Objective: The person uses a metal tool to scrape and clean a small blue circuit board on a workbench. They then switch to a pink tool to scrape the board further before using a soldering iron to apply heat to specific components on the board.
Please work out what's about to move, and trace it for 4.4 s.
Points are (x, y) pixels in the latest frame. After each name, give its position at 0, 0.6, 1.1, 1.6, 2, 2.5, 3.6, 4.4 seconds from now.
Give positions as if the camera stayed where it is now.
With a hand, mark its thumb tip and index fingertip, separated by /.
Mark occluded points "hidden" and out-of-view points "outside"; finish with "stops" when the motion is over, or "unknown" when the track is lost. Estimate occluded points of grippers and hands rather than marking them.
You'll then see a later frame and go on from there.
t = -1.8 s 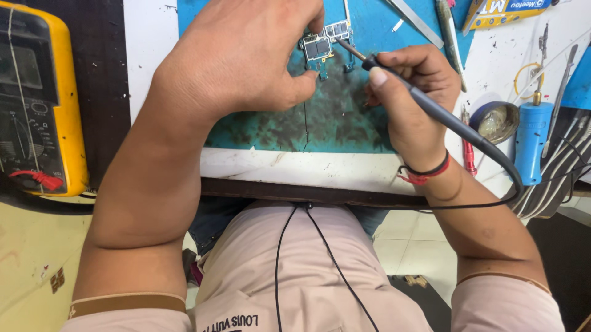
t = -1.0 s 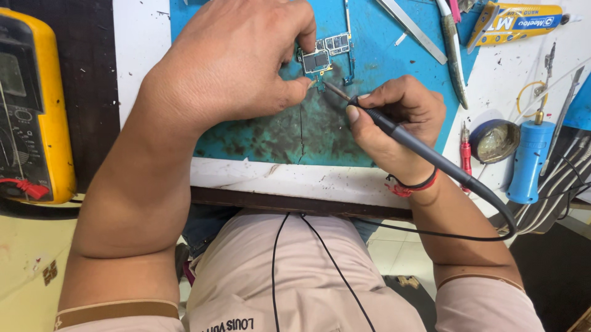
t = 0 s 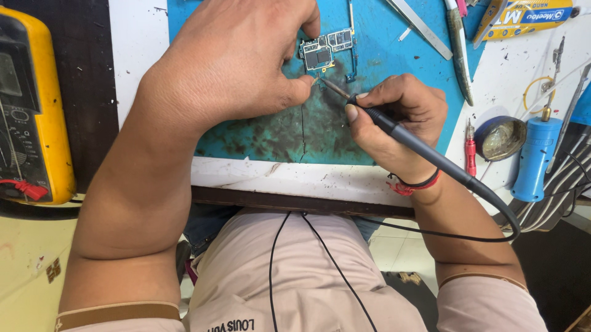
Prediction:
grey corded soldering iron: (399, 132) (398, 131) (398, 130) (397, 130) (397, 129) (397, 129) (415, 122) (396, 129)
right hand: (351, 107)/(370, 105) (351, 106)/(367, 104) (350, 106)/(367, 102) (350, 105)/(367, 101) (348, 102)/(364, 99) (342, 94)/(359, 89) (376, 90)/(395, 86) (352, 103)/(365, 95)

